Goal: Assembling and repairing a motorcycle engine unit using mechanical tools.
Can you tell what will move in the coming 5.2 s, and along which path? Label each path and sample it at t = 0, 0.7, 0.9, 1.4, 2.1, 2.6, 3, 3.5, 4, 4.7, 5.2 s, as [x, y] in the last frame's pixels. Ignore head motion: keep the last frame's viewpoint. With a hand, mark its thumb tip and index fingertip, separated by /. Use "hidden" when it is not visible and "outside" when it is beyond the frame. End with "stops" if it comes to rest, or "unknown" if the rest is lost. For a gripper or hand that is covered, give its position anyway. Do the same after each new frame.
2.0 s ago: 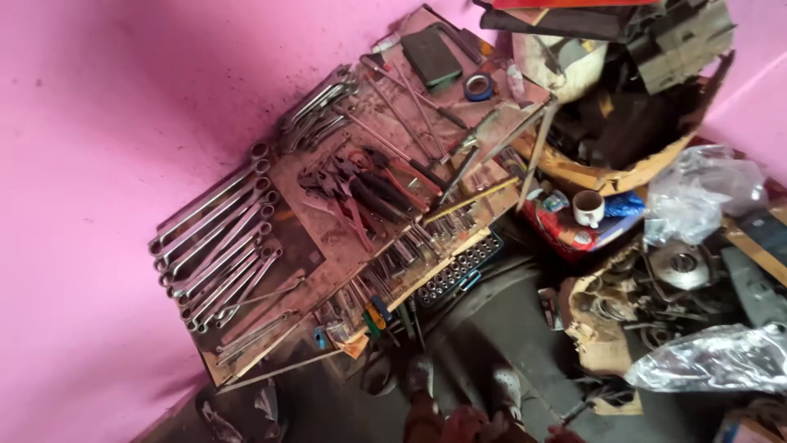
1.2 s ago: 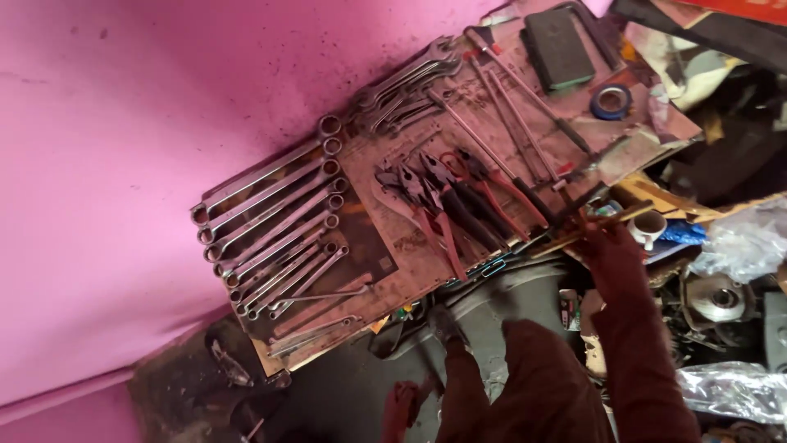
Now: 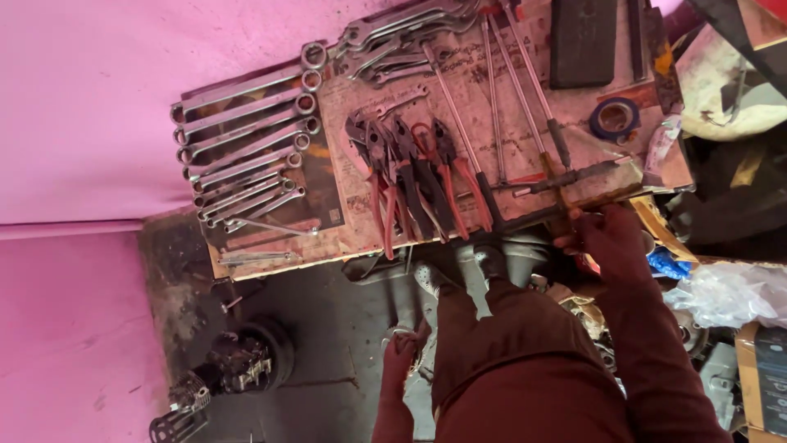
dirty cloth rag: hidden [486, 265] [493, 263] [490, 267] [477, 260] [411, 259] [406, 259] [412, 258] [403, 256] [421, 257] [418, 259]
T-wrench with black handle: [467, 148] [467, 148] [467, 148] [467, 148] [464, 144] [425, 159] [423, 158] [422, 159] [420, 159] [427, 158] [429, 160]
red-handled pliers: [457, 172] [457, 172] [457, 172] [457, 172] [457, 172] [457, 172] [457, 172] [466, 157] [460, 157] [476, 132] [472, 132]
black-handled pliers: [418, 182] [418, 182] [418, 182] [418, 182] [418, 182] [418, 182] [418, 182] [418, 182] [418, 182] [453, 178] [449, 178]
left hand: [412, 341]/[413, 336] [492, 270]/[488, 241] [491, 259]/[485, 242] [482, 253]/[482, 244] [457, 242]/[464, 237] [389, 246]/[401, 245] [385, 243]/[398, 245] [389, 241]/[404, 242] [379, 240]/[395, 240] [399, 241]/[413, 241] [393, 241]/[415, 235]
right hand: [573, 214]/[567, 213] [509, 189]/[504, 184] [507, 185]/[507, 176] [504, 194]/[495, 180] [513, 191]/[502, 186] [514, 188]/[503, 182] [514, 189]/[498, 184] [510, 182]/[500, 171] [493, 201]/[505, 183] [488, 187]/[501, 170] [489, 209]/[493, 183]

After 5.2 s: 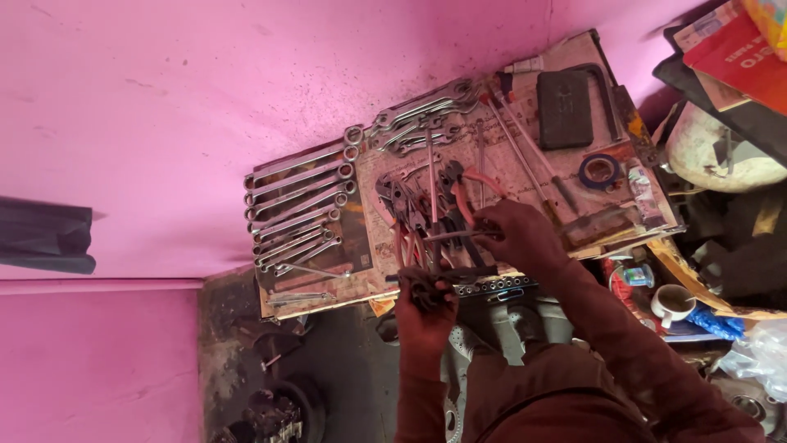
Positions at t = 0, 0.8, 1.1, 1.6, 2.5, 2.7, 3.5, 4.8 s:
dirty cloth rag: [423, 289] [424, 303] [469, 290] [517, 250] outside outside hidden [396, 368]
T-wrench with black handle: [434, 209] [429, 218] [482, 210] [507, 182] stops
long steel T-handle socket wrench: [481, 178] [628, 191] [706, 204] [727, 308] outside outside [553, 321] [605, 304]
red-handled pliers: [470, 187] [495, 172] stops
left hand: [402, 274]/[420, 268] [408, 287]/[423, 286] [454, 271]/[468, 271] [504, 235]/[515, 232] unknown
right hand: [475, 241]/[477, 221] [727, 207]/[718, 221] outside outside outside/[778, 377] [763, 397]/[729, 384] [658, 374]/[638, 379] [689, 295]/[674, 290]

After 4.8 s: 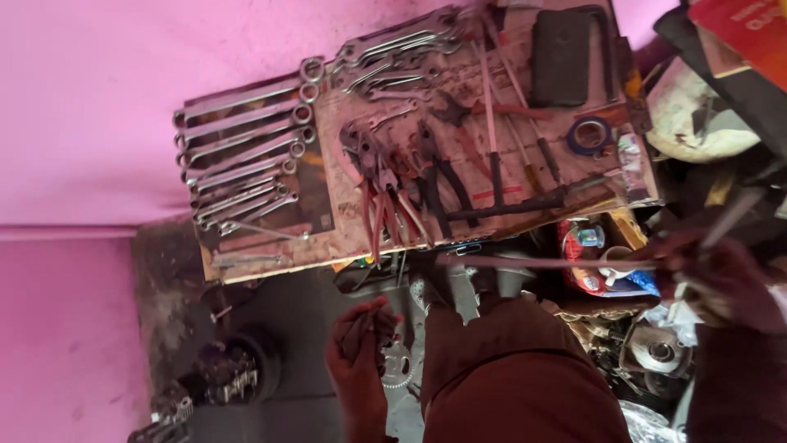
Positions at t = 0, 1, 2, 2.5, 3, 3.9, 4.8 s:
dirty cloth rag: [366, 335] [387, 348] outside outside outside outside outside
long steel T-handle socket wrench: [578, 263] [526, 116] hidden hidden hidden hidden hidden
left hand: [369, 324]/[371, 306] [393, 339]/[392, 325] outside outside outside outside outside
right hand: [672, 260]/[657, 254] [566, 206]/[549, 179] [419, 341]/[422, 333] outside outside [375, 363]/[373, 365] [361, 372]/[365, 365]

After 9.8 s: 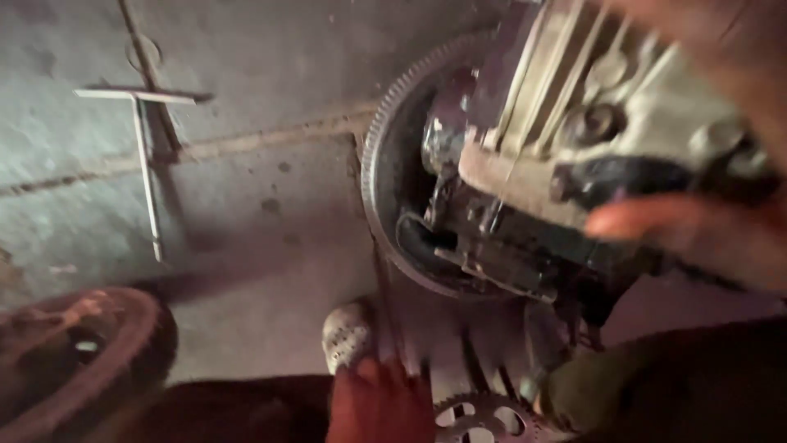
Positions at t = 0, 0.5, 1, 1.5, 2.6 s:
dirty cloth rag: hidden hidden outside [46, 371] hidden
silver T-handle socket wrench: [146, 166] [146, 166] [146, 166] [146, 166] [155, 199]
motorcycle engine: hidden [581, 224] [641, 325] [675, 382] outside

